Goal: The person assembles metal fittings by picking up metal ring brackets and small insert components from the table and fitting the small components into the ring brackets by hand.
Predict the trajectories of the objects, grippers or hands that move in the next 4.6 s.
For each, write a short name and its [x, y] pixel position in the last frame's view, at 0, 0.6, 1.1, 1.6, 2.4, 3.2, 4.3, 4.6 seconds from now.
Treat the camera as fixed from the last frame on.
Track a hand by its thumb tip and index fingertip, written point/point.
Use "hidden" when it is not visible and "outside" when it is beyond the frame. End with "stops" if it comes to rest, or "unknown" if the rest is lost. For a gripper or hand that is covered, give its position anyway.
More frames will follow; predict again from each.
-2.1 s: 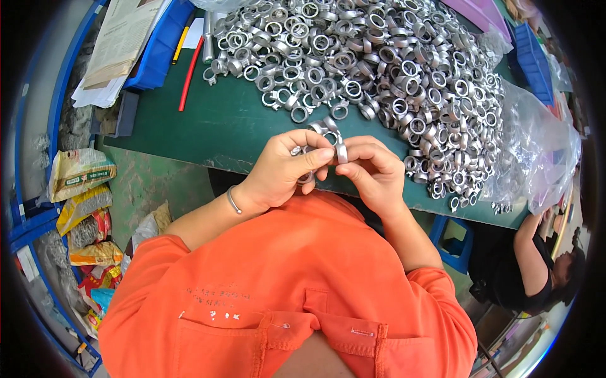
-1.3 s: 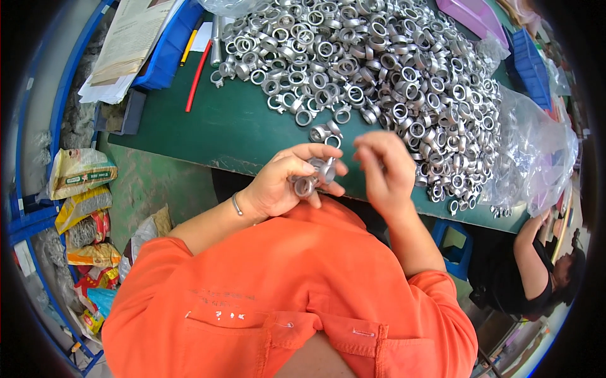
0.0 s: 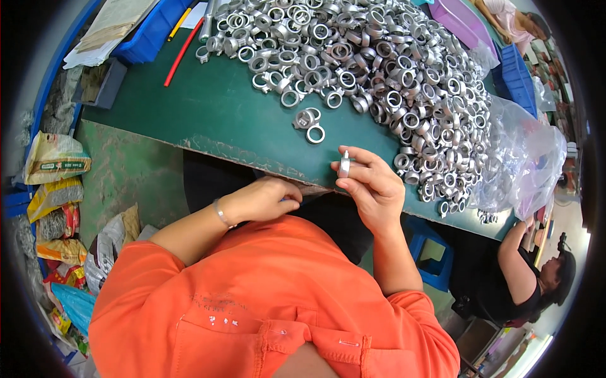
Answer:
metal ring bracket: [344, 166] [324, 179] [321, 176] [315, 166] [292, 151] [286, 172] [281, 164] [280, 168]
metal ring bracket: [303, 120] [303, 120] [303, 120] [303, 120] [341, 138] [328, 170] [279, 193] [281, 190]
metal ring bracket: [312, 115] [312, 115] [312, 115] [312, 115] [312, 115] [312, 115] [320, 159] [322, 161]
left hand: [298, 207]/[300, 200] [311, 185]/[313, 171] [312, 179]/[313, 168] [305, 170]/[309, 156] [289, 147]/[308, 137] [313, 174]/[315, 171] [305, 156]/[309, 159] [309, 169]/[313, 163]
right hand: [337, 181]/[342, 170] [322, 185]/[338, 183] [320, 181]/[329, 165] [315, 177]/[322, 163] [343, 139]/[344, 144] [326, 167]/[320, 169] [324, 166]/[326, 151] [328, 174]/[346, 145]

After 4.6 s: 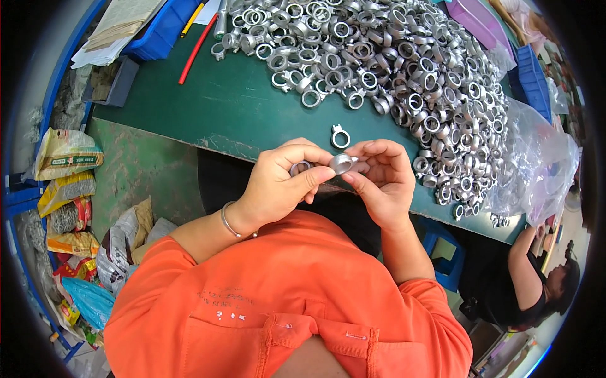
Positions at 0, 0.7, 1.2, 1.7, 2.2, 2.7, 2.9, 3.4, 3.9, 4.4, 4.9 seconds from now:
metal ring bracket: [300, 170] [296, 203] [284, 218] hidden hidden hidden hidden hidden hidden hidden hidden
metal ring bracket: [300, 192] [306, 183] [299, 207] hidden hidden hidden hidden hidden hidden hidden hidden
metal ring bracket: [342, 163] [332, 172] [315, 203] hidden hidden hidden hidden hidden hidden hidden hidden
metal ring bracket: [340, 139] [340, 139] [338, 138] [347, 160] [342, 167] [322, 166] [314, 165] [292, 164] [287, 175] [290, 143] [292, 150]
metal ring bracket: hidden hidden hidden hidden hidden [352, 106] [333, 144] [334, 155] [296, 154] [298, 144] [300, 148]
metal ring bracket: [355, 100] [355, 100] [355, 100] [355, 100] [355, 100] [355, 100] [355, 100] [355, 100] [348, 88] [326, 129] [323, 137]
left hand: [329, 171]/[334, 165] [318, 157]/[339, 160] [315, 190]/[324, 200] [322, 188]/[323, 194] [325, 164]/[329, 157] [323, 158]/[326, 157] [317, 145]/[325, 145] [328, 171]/[326, 159] [300, 148]/[311, 140] [317, 142]/[320, 137] [326, 154]/[320, 143]
right hand: [348, 177]/[366, 147] [337, 179]/[352, 171] [340, 152]/[345, 142] [354, 170]/[357, 158] [348, 177]/[352, 173] [351, 117]/[357, 115] [336, 159]/[336, 150] [335, 164]/[335, 157] [358, 100]/[343, 82] [330, 143]/[332, 133] [328, 148]/[330, 137]

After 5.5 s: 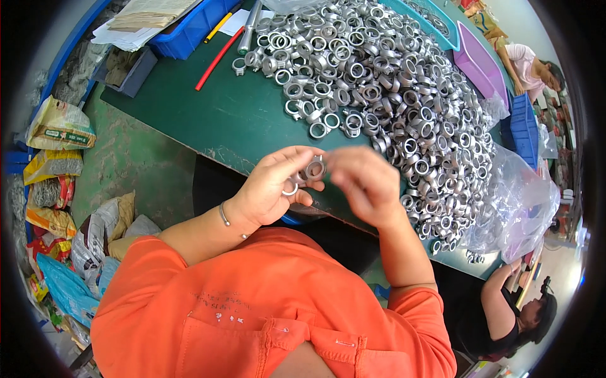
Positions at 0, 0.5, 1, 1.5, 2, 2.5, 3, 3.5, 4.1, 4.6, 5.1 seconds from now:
metal ring bracket: [290, 188] [313, 188] [314, 198] [293, 197] [284, 204] hidden hidden hidden hidden hidden hidden
metal ring bracket: [301, 177] [303, 174] [303, 181] [298, 196] [296, 201] hidden hidden hidden hidden hidden hidden
metal ring bracket: [314, 169] [309, 174] [314, 181] [307, 198] [308, 196] hidden hidden hidden hidden hidden hidden
metal ring bracket: [353, 122] [341, 162] [341, 183] [332, 192] [330, 186] hidden hidden hidden hidden hidden hidden
metal ring bracket: hidden [348, 134] [348, 134] [348, 134] [348, 134] [342, 151] [349, 167] [343, 173] [292, 163] [296, 165] hidden
metal ring bracket: [318, 129] [318, 129] [318, 129] [318, 129] [318, 129] [318, 129] [318, 129] [318, 129] [324, 138] [330, 172] hidden
left hand: [308, 153]/[321, 154] [323, 171]/[326, 177] [328, 182]/[333, 184] [324, 202]/[325, 202] [307, 173]/[326, 180] [289, 181]/[296, 184] [293, 206]/[296, 199] [329, 174]/[327, 167] [309, 162]/[309, 164] [322, 172]/[322, 172] [305, 154]/[318, 165]
right hand: [334, 172]/[335, 164] [344, 170]/[349, 159] [336, 194]/[346, 187] [331, 202]/[336, 198] [330, 204]/[332, 191] [351, 159]/[352, 156] [356, 170]/[343, 171] [340, 186]/[342, 178] [331, 133]/[335, 134] [330, 170]/[327, 164] [311, 193]/[308, 186]

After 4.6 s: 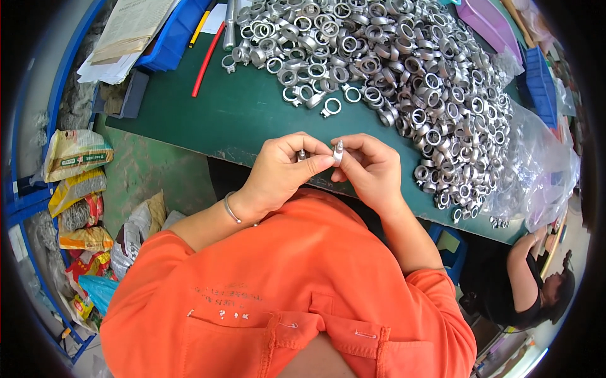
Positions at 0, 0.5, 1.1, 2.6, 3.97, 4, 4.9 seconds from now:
metal ring bracket: [337, 155] hidden hidden hidden [302, 164] [301, 164] hidden
metal ring bracket: [332, 106] [332, 106] [330, 143] outside hidden hidden hidden
metal ring bracket: hidden hidden hidden hidden [334, 152] [336, 154] [310, 170]
metal ring bracket: [352, 94] [352, 94] [352, 94] [352, 94] [352, 94] [352, 94] [348, 109]
left hand: [328, 157]/[329, 157] [311, 139]/[326, 149] [319, 145]/[324, 148] [315, 158]/[316, 154] [328, 164]/[330, 161] [330, 167]/[331, 162] [319, 151]/[322, 155]
right hand: [338, 153]/[334, 147] [321, 180]/[316, 175] [336, 149]/[332, 145] outside [344, 148]/[338, 134] [349, 146]/[341, 133] [352, 120]/[355, 115]

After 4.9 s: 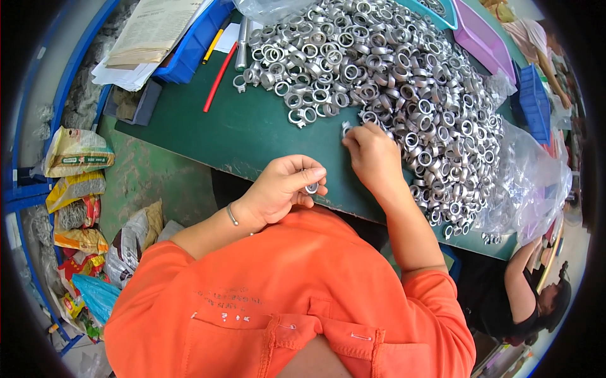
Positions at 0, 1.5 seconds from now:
metal ring bracket: [311, 186] [281, 211]
metal ring bracket: [347, 131] [277, 200]
left hand: [320, 169]/[322, 172] [278, 202]/[292, 201]
right hand: [351, 141]/[353, 137] [376, 132]/[372, 123]

